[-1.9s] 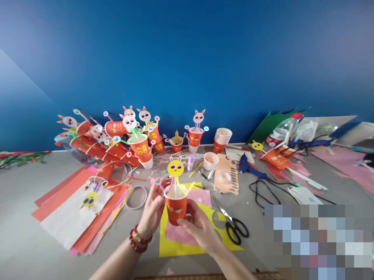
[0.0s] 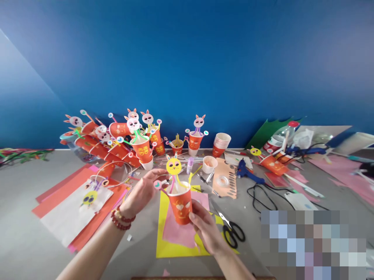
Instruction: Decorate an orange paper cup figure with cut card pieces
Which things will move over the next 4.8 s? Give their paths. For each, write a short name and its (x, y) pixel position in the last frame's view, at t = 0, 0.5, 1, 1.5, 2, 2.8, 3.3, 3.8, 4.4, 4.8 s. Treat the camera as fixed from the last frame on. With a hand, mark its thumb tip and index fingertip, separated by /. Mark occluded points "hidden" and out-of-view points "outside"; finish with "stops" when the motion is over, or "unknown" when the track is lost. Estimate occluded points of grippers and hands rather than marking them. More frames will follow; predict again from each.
orange paper cup puppet with yellow rabbit face: (181, 206) (180, 191) (179, 190) (181, 199) (182, 202) (181, 204) (181, 205) (175, 198) (174, 198) (177, 199)
left hand: (145, 177)/(165, 172) (174, 183)/(176, 180) (173, 185)/(170, 175) (176, 200)/(173, 176) (179, 208)/(169, 175) (174, 208)/(167, 199) (174, 207)/(166, 199) (164, 201)/(154, 174) (167, 196)/(157, 168) (169, 194)/(160, 167)
right hand: (190, 211)/(184, 200) (188, 195)/(184, 199) (186, 205)/(183, 207) (186, 208)/(184, 212) (188, 213)/(185, 217) (188, 212)/(186, 214) (187, 215)/(185, 217) (187, 217)/(187, 224) (187, 220)/(187, 227) (189, 221)/(190, 231)

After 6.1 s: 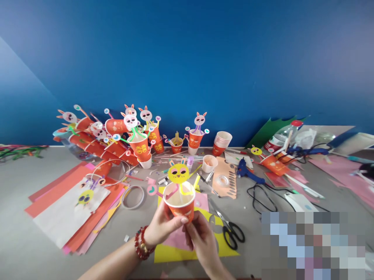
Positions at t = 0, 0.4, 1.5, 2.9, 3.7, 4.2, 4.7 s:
orange paper cup puppet with yellow rabbit face: (181, 207) (176, 200) (183, 207) (169, 196) (171, 204) (178, 197) (178, 197)
small round pink card piece with teal mark: (199, 203) (199, 203) (199, 203) (199, 203) (196, 198) (195, 204) (188, 212)
left hand: (186, 218)/(182, 197) (178, 209)/(176, 188) (188, 217)/(185, 197) (170, 197)/(170, 180) (173, 204)/(170, 193) (175, 208)/(178, 206) (185, 215)/(186, 218)
right hand: (188, 220)/(187, 228) (189, 225)/(189, 232) (189, 216)/(188, 224) (206, 195)/(205, 196) (202, 204)/(197, 202) (193, 208)/(195, 202) (188, 212)/(190, 207)

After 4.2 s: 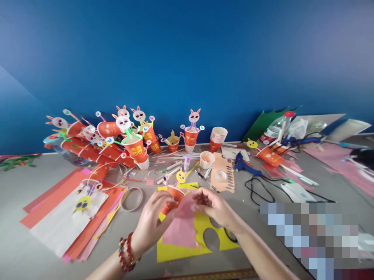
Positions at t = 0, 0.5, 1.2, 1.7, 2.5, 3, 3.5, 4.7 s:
small round pink card piece with teal mark: (194, 201) (186, 210) (184, 209) (184, 207) (185, 210) (185, 209) (185, 211) (200, 200)
left hand: (174, 207)/(177, 204) (184, 213)/(185, 216) (182, 209)/(180, 217) (179, 208)/(179, 216) (180, 211)/(183, 217) (180, 211)/(183, 217) (182, 210)/(181, 220) unknown
right hand: (192, 205)/(193, 199) (186, 210)/(188, 205) (190, 210)/(189, 213) (191, 214)/(182, 211) (190, 211)/(188, 217) (192, 211)/(188, 217) (208, 200)/(203, 202) (202, 199)/(205, 204)

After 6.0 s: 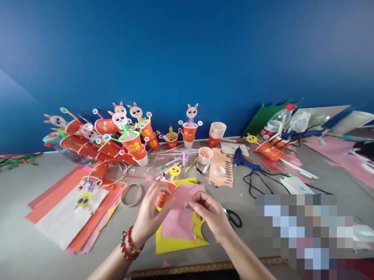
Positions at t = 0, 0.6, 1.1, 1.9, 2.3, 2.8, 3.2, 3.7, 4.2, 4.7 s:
orange paper cup puppet with yellow rabbit face: (165, 194) (168, 198) (171, 200) stops
small round pink card piece with teal mark: (188, 206) (192, 195) (201, 189) (194, 182) stops
left hand: (171, 197)/(170, 195) (167, 196)/(163, 181) (175, 204)/(163, 184) (178, 208)/(161, 186) stops
right hand: (190, 201)/(193, 207) (194, 194)/(196, 199) (204, 188)/(206, 194) (198, 181)/(197, 186) (196, 181)/(196, 186) (195, 182)/(196, 186) (194, 181)/(195, 184) (193, 180)/(195, 188) (193, 180)/(194, 185) (192, 180)/(195, 189)

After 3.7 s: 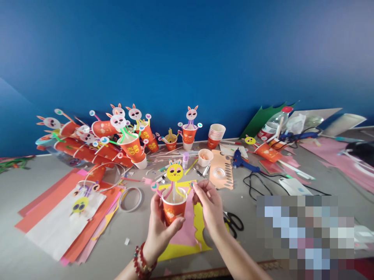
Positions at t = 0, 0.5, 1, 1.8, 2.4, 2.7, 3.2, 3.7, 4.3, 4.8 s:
orange paper cup puppet with yellow rabbit face: (174, 208) (174, 208) (174, 208) (175, 209) (175, 209) (174, 208) (174, 209) (174, 208) (165, 201) (168, 203)
small round pink card piece with teal mark: (192, 184) (193, 185) (192, 185) (193, 188) (193, 187) (193, 186) (193, 186) (194, 186) (176, 173) (180, 174)
left hand: (181, 215)/(163, 191) (181, 215)/(162, 193) (181, 215)/(163, 192) (181, 217)/(164, 192) (180, 218)/(166, 191) (180, 217)/(166, 191) (180, 217)/(165, 191) (179, 216)/(165, 191) (162, 195)/(163, 190) (170, 202)/(162, 189)
right hand: (194, 184)/(196, 192) (195, 184)/(196, 189) (193, 184)/(196, 193) (192, 185)/(194, 192) (193, 186)/(193, 191) (194, 185)/(192, 190) (194, 184)/(194, 192) (190, 189)/(191, 191) (172, 217)/(174, 225) (173, 215)/(171, 223)

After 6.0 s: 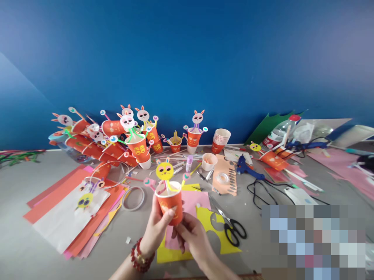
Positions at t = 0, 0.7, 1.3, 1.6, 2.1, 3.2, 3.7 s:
orange paper cup puppet with yellow rabbit face: (171, 205) (160, 198) (159, 197) (162, 199) (167, 202) (164, 200) (173, 206)
small round pink card piece with teal mark: (186, 177) (172, 167) (168, 166) (174, 169) (181, 171) (176, 170) (190, 177)
left hand: (170, 205)/(165, 189) (161, 199)/(157, 184) (160, 198)/(159, 185) (164, 201)/(162, 187) (169, 205)/(167, 189) (165, 203)/(163, 187) (174, 209)/(171, 192)
right hand: (175, 219)/(174, 227) (173, 228)/(175, 240) (175, 231)/(178, 242) (176, 228)/(179, 239) stops

